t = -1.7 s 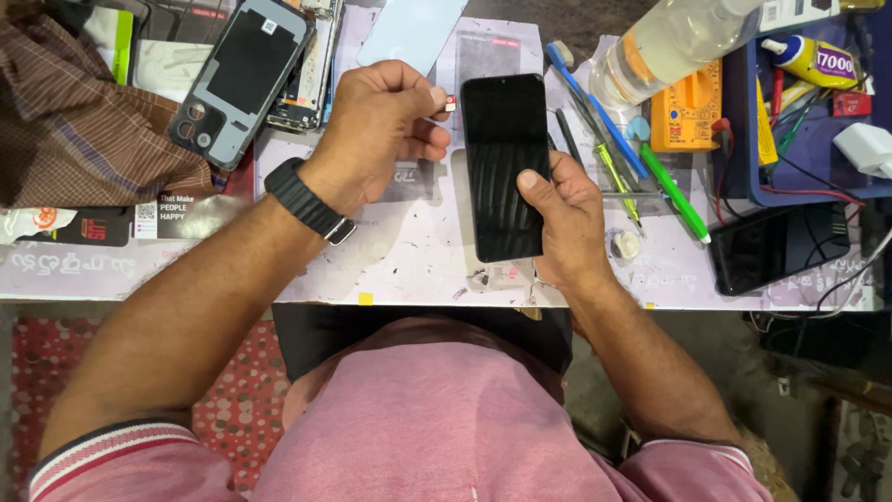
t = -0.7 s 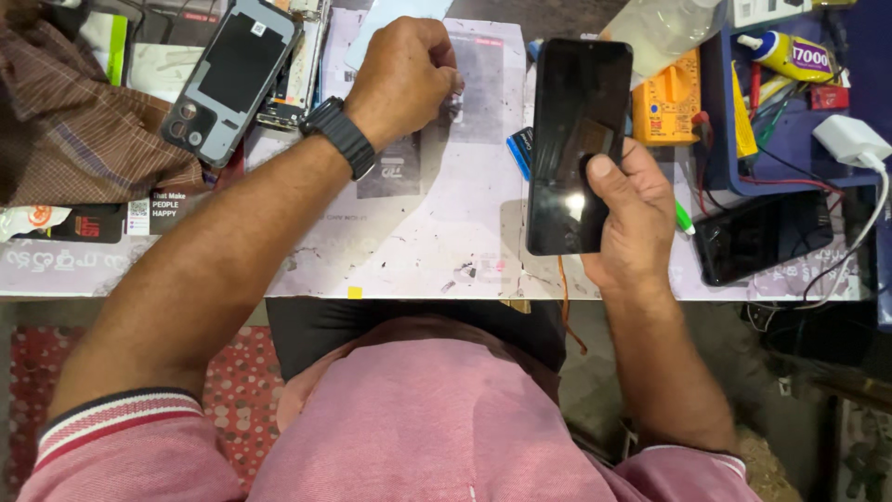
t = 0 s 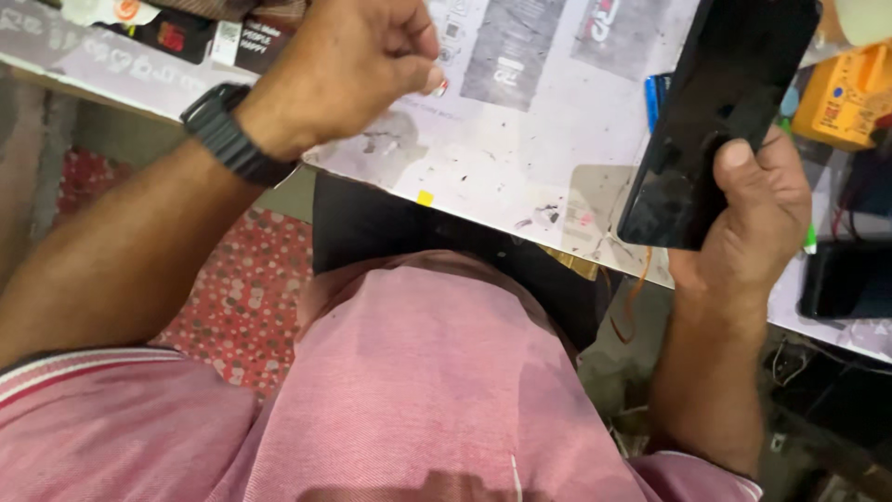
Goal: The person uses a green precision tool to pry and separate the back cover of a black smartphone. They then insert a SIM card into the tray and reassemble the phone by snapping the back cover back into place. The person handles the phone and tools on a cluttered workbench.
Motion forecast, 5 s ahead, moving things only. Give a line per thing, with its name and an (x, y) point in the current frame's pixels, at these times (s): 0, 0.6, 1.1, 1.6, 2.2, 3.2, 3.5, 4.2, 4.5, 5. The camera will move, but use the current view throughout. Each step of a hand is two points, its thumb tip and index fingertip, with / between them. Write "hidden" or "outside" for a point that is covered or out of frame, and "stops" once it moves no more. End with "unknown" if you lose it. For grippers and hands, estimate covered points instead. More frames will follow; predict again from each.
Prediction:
black smartphone: (716, 114) (672, 116) (662, 105) (617, 131) (625, 139) (607, 149) (609, 152) (597, 148) stops
SIM tray with red and white card: (440, 86) (397, 131) hidden hidden hidden (417, 132) stops
left hand: (443, 76)/(431, 60) (396, 112)/(395, 107) (403, 114)/(390, 112) (483, 73)/(490, 28) (596, 70)/(618, 13) (582, 68)/(592, 36) (581, 92)/(597, 44) (583, 98)/(589, 38) (577, 98)/(587, 41) (564, 90)/(580, 37)
right hand: (735, 146)/(719, 133) (700, 145)/(682, 126) (687, 137)/(671, 115) (665, 123)/(625, 121) (633, 209)/(591, 74) (604, 205)/(591, 79) (611, 201)/(584, 79) (604, 209)/(576, 86) (604, 204)/(573, 89) (602, 194)/(565, 99)

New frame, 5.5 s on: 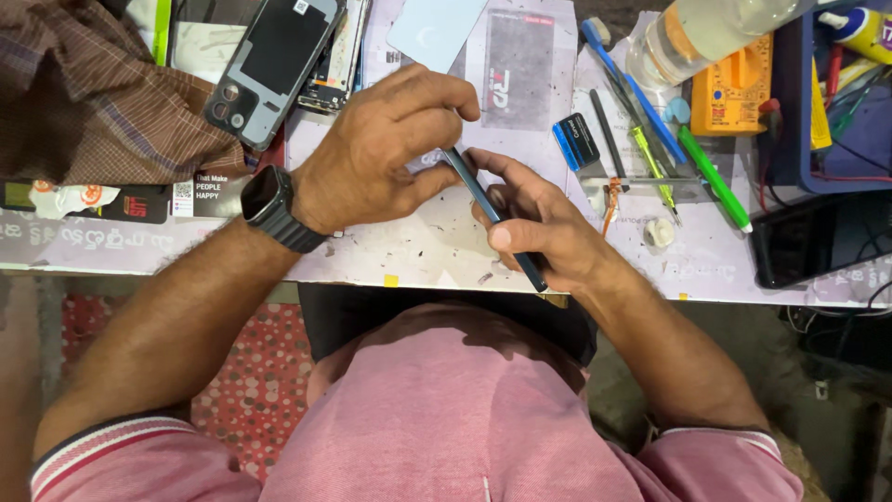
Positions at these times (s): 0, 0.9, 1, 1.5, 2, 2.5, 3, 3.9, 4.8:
black smartphone: (488, 204) (487, 172) (490, 168) (484, 149) (487, 153) (496, 164) (497, 151) (530, 132) (551, 111)
left hand: (459, 176)/(449, 145) (520, 262)/(507, 226) (517, 258)/(507, 238) (517, 249)/(508, 247) (529, 264)/(520, 256) (524, 272)/(529, 270) (525, 275)/(528, 270) (520, 230)/(518, 236) (516, 232)/(514, 240)
right hand: (497, 236)/(468, 161) (523, 162)/(485, 158) (523, 166)/(492, 161) (509, 176)/(493, 165) (506, 175)/(487, 151) (514, 179)/(486, 149) (519, 166)/(487, 130) (549, 111)/(518, 134) (585, 97)/(534, 111)

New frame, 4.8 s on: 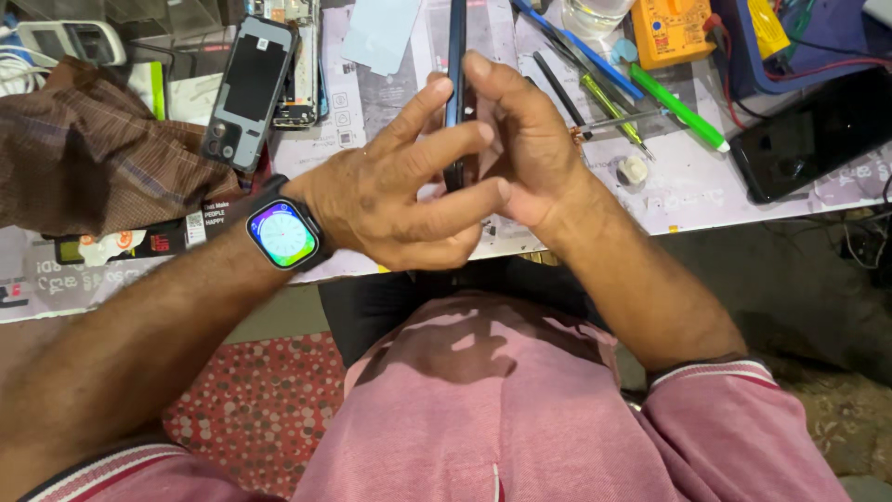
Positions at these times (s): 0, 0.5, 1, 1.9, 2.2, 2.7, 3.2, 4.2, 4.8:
black smartphone: (457, 86) (447, 130) (440, 153) (441, 174) (435, 169) (427, 156) (430, 179) (421, 189) (431, 189)
left hand: (455, 204)/(450, 210) (418, 159)/(359, 111) (400, 158)/(354, 123) (403, 155)/(378, 132) (424, 186)/(378, 118) (422, 179)/(365, 104) (407, 187)/(351, 137) (396, 195)/(337, 153) (397, 172)/(354, 139)
right hand: (488, 67)/(453, 93) (476, 226)/(457, 95) (464, 234)/(437, 128) (457, 224)/(426, 138) (455, 221)/(427, 141) (457, 223)/(425, 127) (476, 242)/(429, 145) (476, 240)/(421, 152) (475, 218)/(421, 161)

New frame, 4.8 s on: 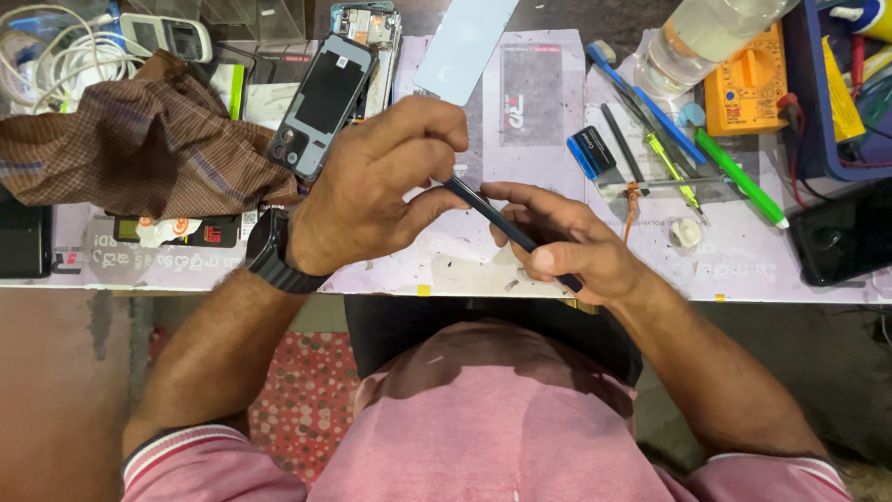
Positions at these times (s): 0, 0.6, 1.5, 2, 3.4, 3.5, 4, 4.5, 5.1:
black smartphone: (502, 223) (502, 207) (505, 180) (510, 180) (492, 157) (490, 154) (494, 145) (491, 139) (498, 148)
left hand: (473, 204)/(441, 169) (507, 221)/(482, 173) (539, 252)/(533, 218) (543, 269)/(535, 236) (475, 155)/(454, 60) (468, 153)/(457, 79) (456, 159)/(446, 147) (447, 139)/(426, 109) (458, 187)/(442, 143)
right hand: (545, 259)/(486, 189) (535, 220)/(496, 174) (564, 168)/(511, 159) (573, 161)/(528, 166) (508, 227)/(511, 127) (503, 225)/(512, 123) (491, 221)/(527, 112) (483, 219)/(532, 109) (505, 217)/(536, 102)

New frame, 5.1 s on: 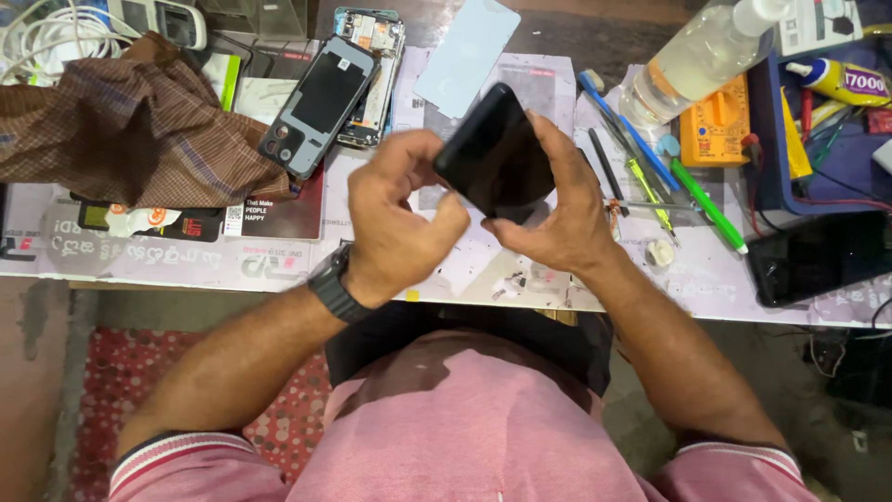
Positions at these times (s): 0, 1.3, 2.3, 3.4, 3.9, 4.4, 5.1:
black smartphone: (498, 156) (500, 169) (476, 183) (487, 164) (498, 153) (495, 166) (495, 200)
left hand: (459, 190)/(449, 146) (436, 208)/(448, 164) (450, 218)/(450, 172) unknown
right hand: (493, 223)/(536, 116) (508, 215)/(537, 115) (510, 177)/(485, 150) (493, 151)/(507, 133) (480, 215)/(529, 67) (481, 218)/(513, 72) (496, 213)/(475, 113)

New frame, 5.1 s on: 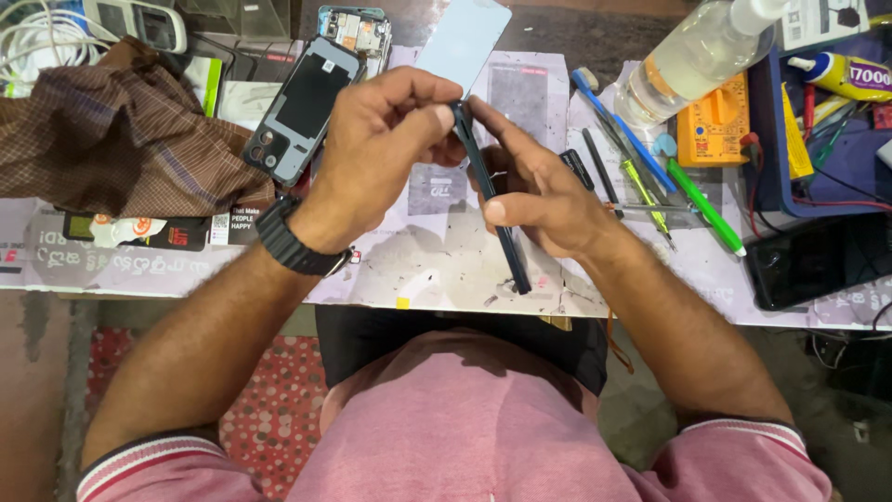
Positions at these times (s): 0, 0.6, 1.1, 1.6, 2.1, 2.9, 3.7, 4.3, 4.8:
black smartphone: (491, 198) (492, 226) (497, 238) (501, 242) (501, 241) (494, 238) (506, 249) stops
left hand: (444, 118)/(458, 99) (451, 192)/(438, 156) (459, 209)/(434, 173) (464, 216)/(434, 182) (458, 213)/(426, 183) (467, 222)/(436, 193) (460, 218)/(443, 193) stops
right hand: (492, 212)/(471, 109) (495, 239)/(450, 150) (506, 255)/(448, 168) (520, 251)/(443, 187) (510, 252)/(442, 190) (514, 275)/(451, 172) (519, 271)/(444, 184) (518, 263)/(445, 186) (519, 261)/(447, 187)

